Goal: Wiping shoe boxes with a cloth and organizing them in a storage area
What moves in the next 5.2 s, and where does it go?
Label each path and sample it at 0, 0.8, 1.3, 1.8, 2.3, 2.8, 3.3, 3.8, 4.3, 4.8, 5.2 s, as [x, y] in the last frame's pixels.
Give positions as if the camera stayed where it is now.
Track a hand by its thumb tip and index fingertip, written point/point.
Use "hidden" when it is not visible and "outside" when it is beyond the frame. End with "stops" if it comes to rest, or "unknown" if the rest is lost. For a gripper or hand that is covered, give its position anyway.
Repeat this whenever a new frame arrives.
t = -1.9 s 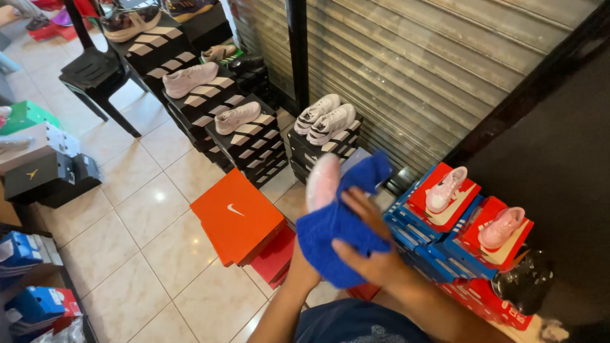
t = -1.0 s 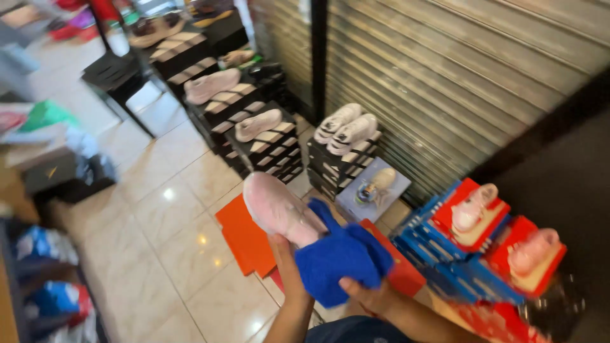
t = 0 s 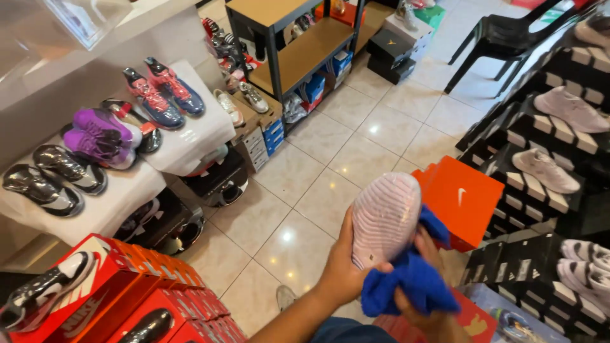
blue cloth: [412, 276] [305, 180] [314, 162] [293, 101] [288, 91] [374, 122] [463, 228] [450, 338] outside outside outside
pale pink plastic-wrapped sneaker: [384, 221] [287, 168] [285, 162] [267, 126] [260, 100] [337, 131] [414, 195] [497, 306] outside outside outside
left hand: [389, 266]/[354, 201] [266, 166]/[270, 149] [269, 151]/[275, 148] [251, 115]/[260, 111] [251, 89]/[260, 87] [330, 111]/[335, 115] [413, 173]/[418, 187] [538, 283]/[533, 294] outside outside outside
right hand: [398, 289]/[419, 238] [310, 184]/[315, 174] [328, 158]/[328, 149] [287, 92]/[283, 90] [286, 95]/[289, 95] [392, 124]/[374, 105] [501, 241]/[490, 212] outside outside outside outside

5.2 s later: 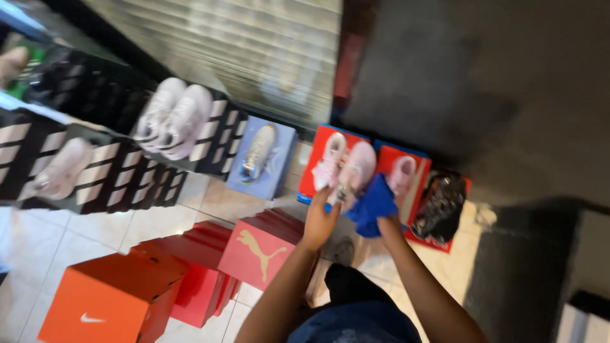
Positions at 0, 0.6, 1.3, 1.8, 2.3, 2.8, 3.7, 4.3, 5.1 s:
blue cloth: [373, 205] [216, 284] [218, 325] [310, 332] [270, 282] [254, 264] [259, 220] [268, 221] [276, 268]
pale pink plastic-wrapped sneaker: [354, 174] [356, 187] stops
orange Nike shoe box: [100, 310] [109, 339] outside [245, 298] [255, 279] [245, 265] [249, 259] [244, 256] [251, 254]
left hand: [336, 205]/[332, 189] outside outside/[145, 341] [258, 299]/[253, 288] [255, 281]/[244, 274] [247, 274]/[236, 260] [261, 264]/[248, 259] [257, 262]/[246, 254] [251, 264]/[249, 251]
right hand: [365, 224]/[362, 205] [197, 301]/[196, 280] [212, 338]/[233, 313] [309, 329]/[334, 315] [274, 298]/[301, 267] [267, 289]/[254, 277] [263, 232]/[262, 220] [269, 230]/[273, 226] [268, 298]/[264, 278]

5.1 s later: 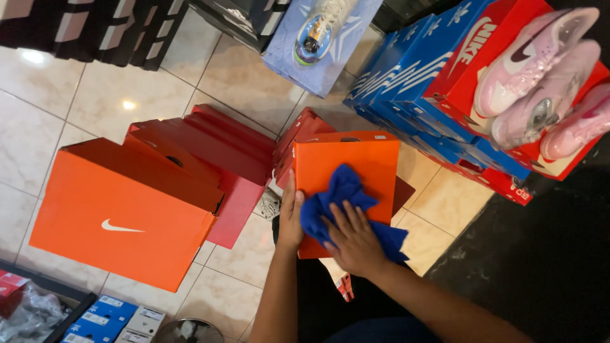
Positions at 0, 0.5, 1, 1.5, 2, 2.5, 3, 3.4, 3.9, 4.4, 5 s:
blue cloth: [341, 205] [355, 213] [385, 199] [431, 214] [444, 176] [436, 177] [419, 157] [424, 143] [407, 228] [296, 178] [267, 261]
orange Nike shoe box: [345, 193] [344, 193] [343, 201] [348, 199] [368, 183] [355, 173] [350, 162] [351, 168] [346, 228] [313, 221] [308, 220]
left hand: [299, 192]/[292, 170] [303, 194]/[291, 171] [304, 199]/[290, 175] [320, 233]/[289, 217] [353, 167]/[338, 139] [335, 208]/[299, 167] [340, 166]/[317, 132] [339, 173]/[317, 140] [315, 226]/[304, 185] [257, 277]/[225, 213] [239, 272]/[212, 217]
right hand: [325, 244]/[321, 216] [332, 250]/[337, 223] [374, 174]/[387, 156] [416, 216]/[439, 206] [436, 182]/[431, 188] [426, 184]/[441, 175] [407, 164]/[407, 163] [409, 140]/[415, 134] [399, 252]/[402, 228] [280, 211]/[281, 200] [264, 288]/[259, 254]

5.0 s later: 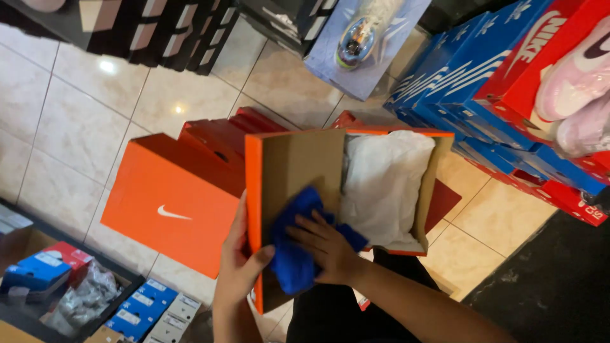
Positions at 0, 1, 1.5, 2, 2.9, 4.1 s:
blue cloth: [301, 243] [455, 186] [446, 56] [404, 8] outside [428, 60]
orange Nike shoe box: [343, 200] [405, 156] [410, 9] outside outside outside
left hand: [275, 248]/[250, 196] [395, 156]/[362, 129] outside outside outside [383, 29]/[371, 9]
right hand: [299, 269]/[293, 235] [460, 185]/[451, 171] [440, 35]/[437, 41] outside outside [428, 76]/[446, 46]

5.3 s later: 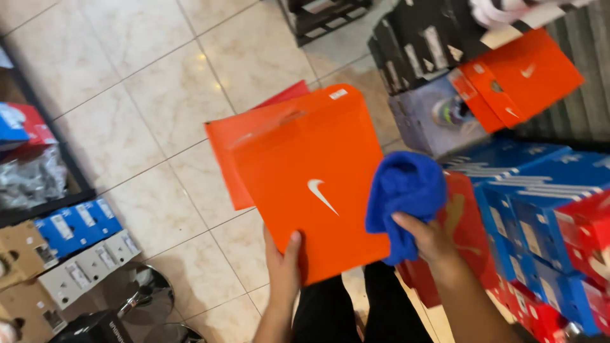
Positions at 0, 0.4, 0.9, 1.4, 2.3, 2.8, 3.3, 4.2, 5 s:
blue cloth: [405, 200] [514, 275] [477, 270] [473, 196] [430, 242] [431, 248] [421, 261] [498, 269] [485, 274]
orange Nike shoe box: [313, 186] [433, 252] [429, 249] [443, 254] [441, 240] [435, 234] [425, 239] [418, 245] [446, 255]
left hand: [297, 233]/[280, 209] [425, 289]/[393, 259] [398, 224]/[396, 209] [406, 213]/[385, 200] [398, 210]/[403, 203] [393, 209]/[395, 207] [403, 221]/[399, 213] [397, 214]/[400, 210] [442, 247]/[455, 237]
right hand: [399, 216]/[401, 195] [509, 283]/[507, 257] [449, 301]/[460, 270] [408, 202]/[404, 199] [426, 252]/[425, 241] [418, 255]/[424, 234] [419, 267]/[425, 244] [500, 265]/[503, 252] [480, 296]/[484, 276]

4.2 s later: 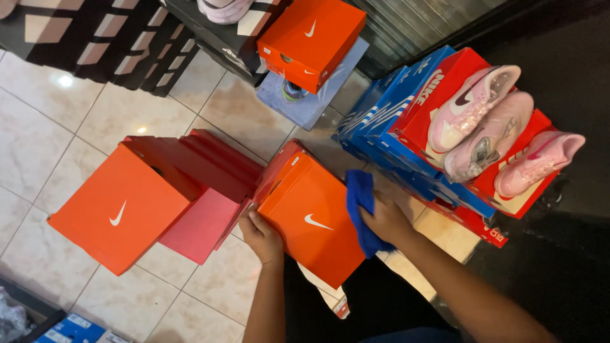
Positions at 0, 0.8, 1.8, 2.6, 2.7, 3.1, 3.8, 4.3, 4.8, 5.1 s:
blue cloth: [362, 212] [340, 224] [397, 225] [391, 234] [389, 226] [354, 243] [383, 228] [329, 247] [405, 228] [383, 203]
orange Nike shoe box: [315, 221] [340, 222] [351, 203] [332, 210] [337, 213] [344, 209] [333, 187] [318, 184] [329, 197] [333, 207]
left hand: [250, 213]/[257, 207] [288, 222]/[293, 209] [360, 209]/[367, 180] [334, 184]/[314, 168] [337, 179]/[319, 166] [345, 181]/[326, 161] [316, 173]/[289, 162] [295, 189]/[266, 188] [307, 197]/[278, 185] [312, 201]/[288, 187]
right hand: [358, 208]/[364, 195] [347, 243]/[337, 227] [404, 220]/[399, 215] [401, 230]/[408, 226] [402, 217]/[411, 216] [364, 232]/[371, 227] [376, 216]/[383, 200] [353, 240]/[362, 233] [395, 214]/[402, 205] [374, 176]/[371, 176]

